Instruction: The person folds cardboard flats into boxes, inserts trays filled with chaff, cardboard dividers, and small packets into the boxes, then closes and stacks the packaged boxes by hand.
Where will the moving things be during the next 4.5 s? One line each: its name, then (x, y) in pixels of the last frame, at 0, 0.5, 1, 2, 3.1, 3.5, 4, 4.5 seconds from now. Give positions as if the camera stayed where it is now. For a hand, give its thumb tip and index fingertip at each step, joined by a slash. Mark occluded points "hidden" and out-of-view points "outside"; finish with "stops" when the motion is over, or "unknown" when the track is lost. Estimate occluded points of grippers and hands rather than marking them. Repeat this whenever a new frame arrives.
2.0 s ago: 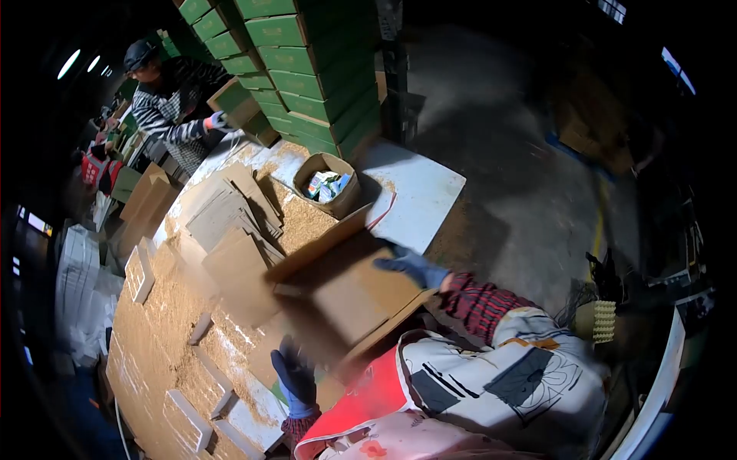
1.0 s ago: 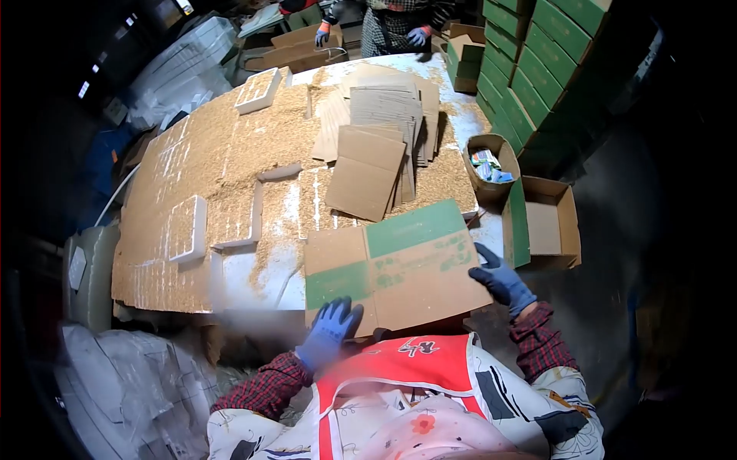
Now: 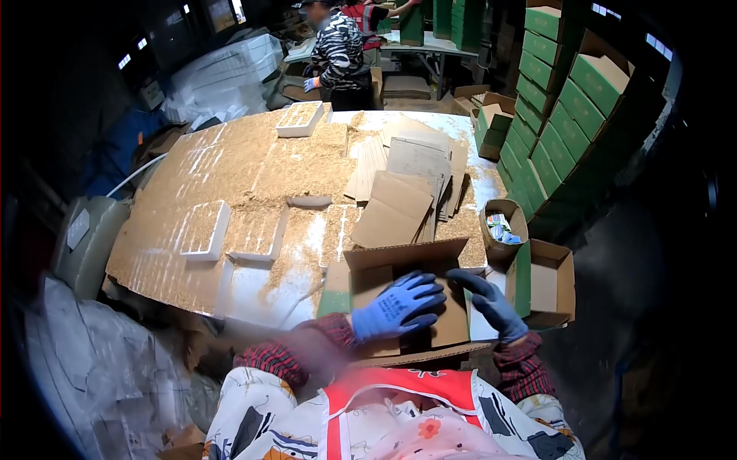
green and brown cardboard box: (409, 301) (405, 301) (391, 325) (387, 319) (399, 314) stops
white foam tray of chaff: (463, 227) (463, 227) (463, 227) (470, 226) (402, 320) stops
brown cardboard divider sheet: (391, 212) (391, 212) (391, 212) (391, 212) (391, 212) (391, 212) (350, 188) (353, 165)
left hand: (428, 316)/(437, 293) (359, 341)/(380, 309) (329, 301)/(326, 287) (337, 298)/(328, 284) (345, 290)/(344, 275) (357, 229)/(337, 222) (334, 195)/(332, 195) (328, 188)/(329, 181)
right hand: (464, 314)/(455, 281) (475, 294)/(466, 278) (435, 276)/(430, 270) (499, 233)/(497, 233) (435, 286)/(433, 285) (436, 292)/(439, 285) (494, 214)/(500, 213) (514, 213)/(513, 213)

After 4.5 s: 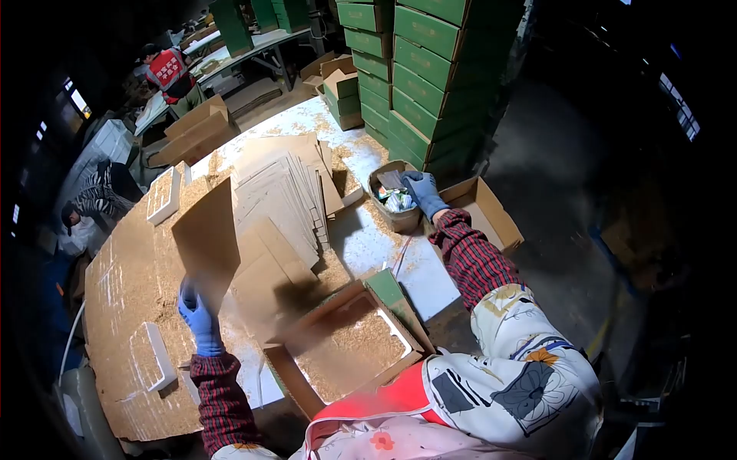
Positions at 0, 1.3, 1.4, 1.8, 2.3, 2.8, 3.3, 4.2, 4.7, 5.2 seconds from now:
green and brown cardboard box: (346, 351) (339, 353) (338, 352) (538, 264) (527, 238) (474, 226) stops
green and brown cardboard box: (391, 297) (391, 297) (391, 297) (391, 297) (391, 297) (391, 297) (340, 336) (307, 316) stops
brown cardboard divider sheet: (207, 242) (345, 361) (345, 361) (526, 260) (518, 235) (479, 227) stops
left hand: (198, 283)/(196, 273) (311, 361)/(293, 353) (310, 354)/(299, 350) (441, 267)/(451, 245) (441, 212)/(442, 217) (310, 321)/(291, 311) (332, 403)/(306, 375) (348, 446)/(349, 417) outside/(412, 459) outside
right hand: (400, 179)/(400, 177) (361, 333)/(373, 302) (370, 336)/(379, 301) (559, 289)/(554, 276) (550, 259)/(544, 252) (512, 278)/(504, 278) (409, 298)/(398, 277) (412, 347)/(403, 343) (387, 396)/(373, 400) (413, 413)/(412, 406)

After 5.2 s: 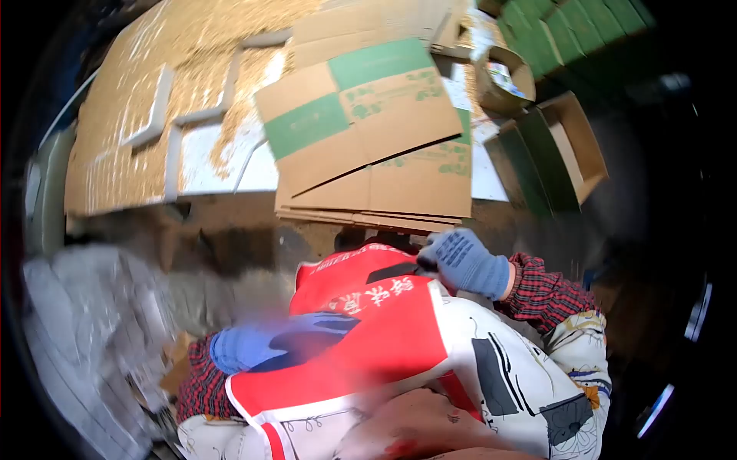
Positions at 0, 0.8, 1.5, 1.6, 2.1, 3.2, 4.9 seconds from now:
green and brown cardboard box: (359, 115) (359, 115) (359, 115) (359, 115) (359, 115) (440, 113) (405, 143)
left hand: (333, 375)/(365, 340) (358, 280)/(369, 270) (341, 290)/(357, 280) (340, 290)/(356, 280) (331, 283)/(345, 273) (421, 202)/(410, 157) (418, 99)/(440, 116)
right hand: (422, 273)/(424, 263) (406, 291)/(401, 285) (394, 286)/(387, 279) (393, 285)/(385, 277) (397, 209)/(391, 204) (463, 72)/(483, 59) (480, 150)/(492, 125)

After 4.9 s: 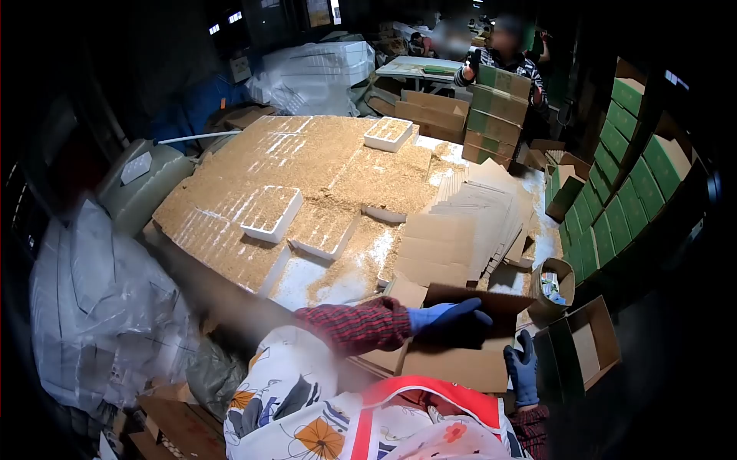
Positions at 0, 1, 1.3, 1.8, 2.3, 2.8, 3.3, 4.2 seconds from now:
green and brown cardboard box: (461, 339) (441, 325) (457, 327) (451, 333) (453, 334) (448, 347) (461, 333) (458, 341)
white foam tray of chaff: hidden (477, 288) (477, 288) (477, 288) (477, 288) (473, 269) (523, 231) (453, 344)
brown cardboard divider sheet: (432, 250) (432, 250) (432, 250) (394, 235) (374, 238) stops
stack of cardboard divider sheets: (474, 219) (474, 219) (474, 219) (412, 198) (390, 203) stops
left hand: (477, 317)/(488, 327) (386, 311)/(390, 295) (407, 343)/(405, 309) (397, 358)/(394, 326) (404, 349)/(401, 314) (397, 353)/(396, 318) (422, 321)/(415, 302) (364, 273)/(370, 276)
right hand: (510, 351)/(525, 333) (477, 303)/(473, 301) (511, 256)/(515, 256) (454, 197)/(451, 196) (471, 278)/(475, 292) (489, 274)/(499, 270) (558, 236)/(549, 234) (470, 327)/(472, 309)

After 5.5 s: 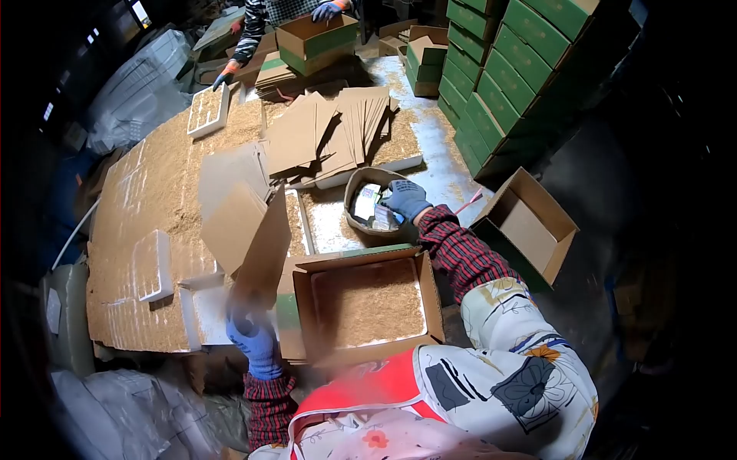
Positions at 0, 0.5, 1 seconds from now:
brown cardboard divider sheet: (263, 255) (250, 263) (351, 297)
left hand: (253, 300)/(246, 290) (233, 305)/(227, 292) (369, 345)/(388, 329)
right hand: (378, 205)/(389, 192) (396, 188)/(395, 184) (445, 271)/(444, 257)

